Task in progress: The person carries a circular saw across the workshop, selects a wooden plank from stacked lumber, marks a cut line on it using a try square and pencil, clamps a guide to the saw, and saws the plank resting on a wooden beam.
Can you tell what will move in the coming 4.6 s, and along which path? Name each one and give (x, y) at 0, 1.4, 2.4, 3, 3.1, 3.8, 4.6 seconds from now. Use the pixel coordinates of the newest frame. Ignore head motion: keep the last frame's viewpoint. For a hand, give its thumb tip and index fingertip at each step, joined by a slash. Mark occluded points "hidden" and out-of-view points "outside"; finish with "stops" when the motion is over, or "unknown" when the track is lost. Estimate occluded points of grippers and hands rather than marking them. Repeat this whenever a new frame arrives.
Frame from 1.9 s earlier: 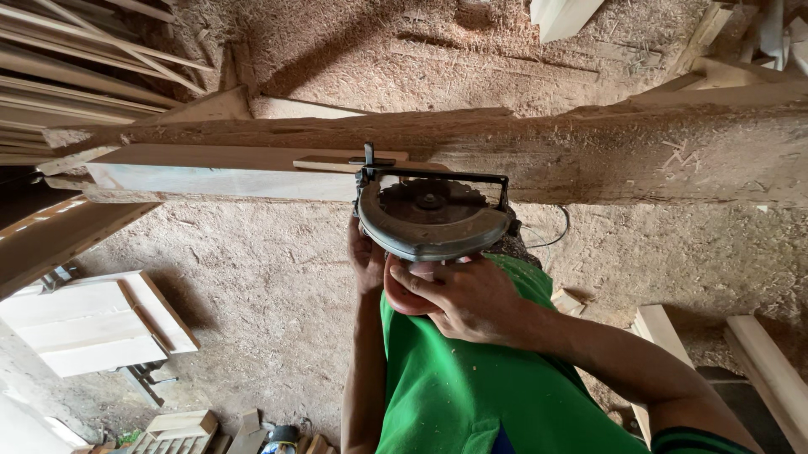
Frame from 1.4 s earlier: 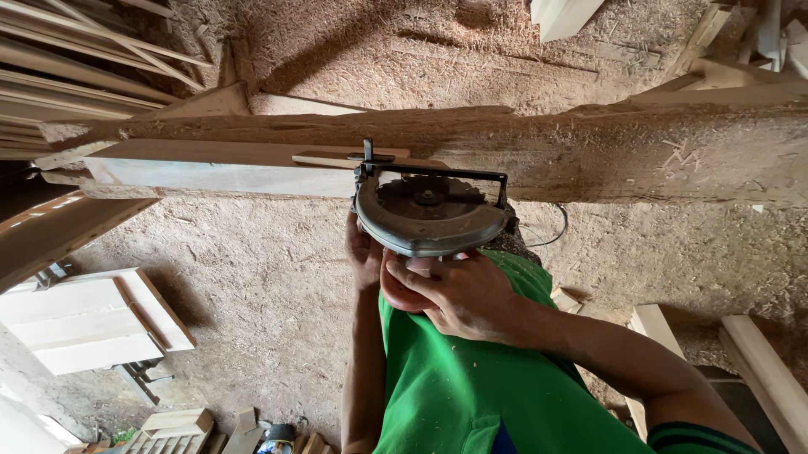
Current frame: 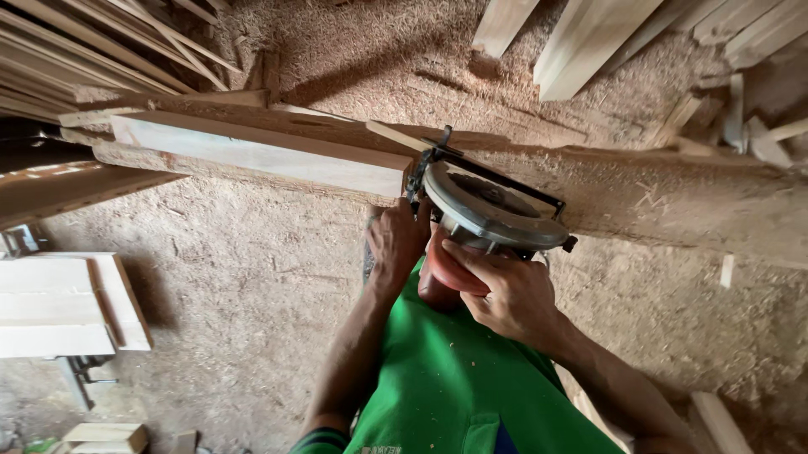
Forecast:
circular saw with red handle and edge guide: (486, 217) (504, 219) (452, 223) (436, 228) (435, 228) (428, 226) (421, 224)
left hand: (430, 198)/(409, 217) (445, 185)/(428, 209) (390, 209)/(373, 191) (377, 215)/(368, 198) (374, 215)/(368, 200) (370, 214)/(364, 199) (364, 212)/(357, 200)
right hand: (461, 285)/(447, 243) (477, 290)/(460, 252) (439, 293)/(420, 253) (432, 294)/(424, 266) (432, 297)/(424, 268) (417, 294)/(410, 261) (412, 287)/(409, 264)

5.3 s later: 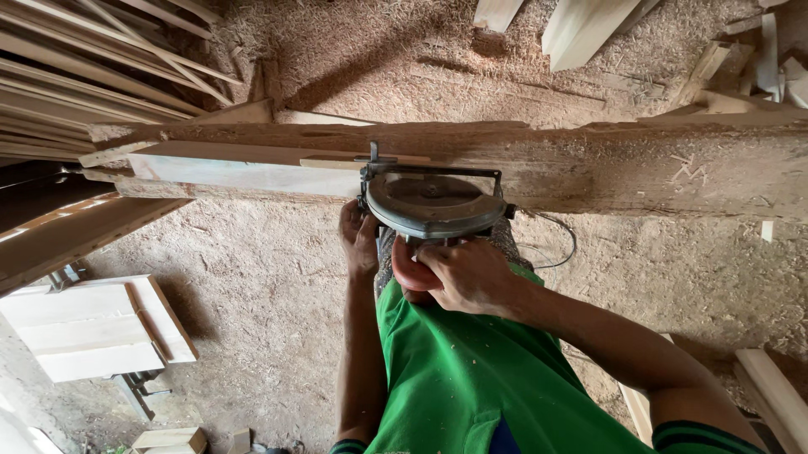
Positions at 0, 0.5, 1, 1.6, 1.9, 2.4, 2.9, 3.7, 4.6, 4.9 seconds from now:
circular saw with red handle and edge guide: (434, 216) (433, 210) (538, 225) (555, 225) (560, 228) (557, 220) (551, 222) (550, 229) stops
left hand: (374, 213)/(366, 197) (370, 206)/(363, 194) (476, 223)/(456, 213) (491, 210)/(475, 202) (473, 201)/(465, 200) (481, 202)/(481, 202) (474, 201)/(478, 202) stops
right hand: (422, 285)/(430, 268) (422, 284)/(402, 245) (526, 288)/(508, 259) (537, 302)/(525, 268) (542, 302)/(529, 270) (540, 291)/(527, 260) (528, 303)/(518, 270) (525, 313)/(515, 275) stops

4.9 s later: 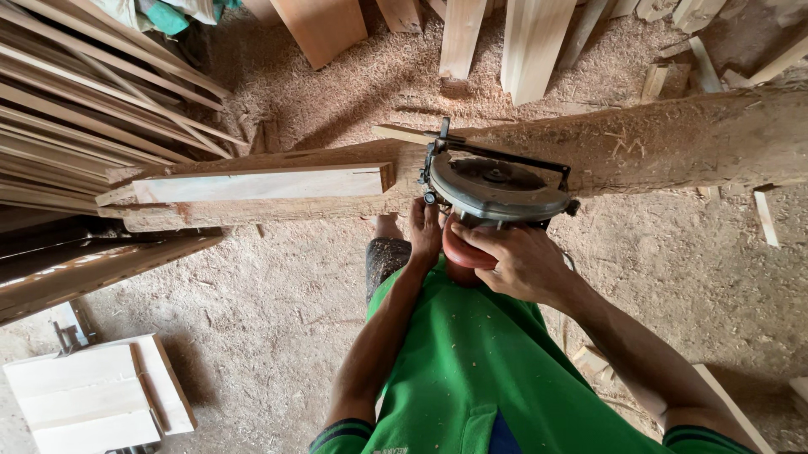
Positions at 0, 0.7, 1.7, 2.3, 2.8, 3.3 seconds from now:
circular saw with red handle and edge guide: (494, 199) (491, 197) (425, 198) (416, 205) (409, 210) (402, 211)
left hand: (435, 195)/(439, 196) (441, 204)/(432, 203) (370, 206)/(354, 196) (360, 211)/(348, 201) (355, 216)/(350, 207) (349, 216)/(349, 210)
right hand: (476, 267)/(454, 227) (467, 264)/(447, 222) (420, 255)/(391, 220) (405, 257)/(409, 241) (404, 267)/(393, 239) (400, 267)/(392, 243)

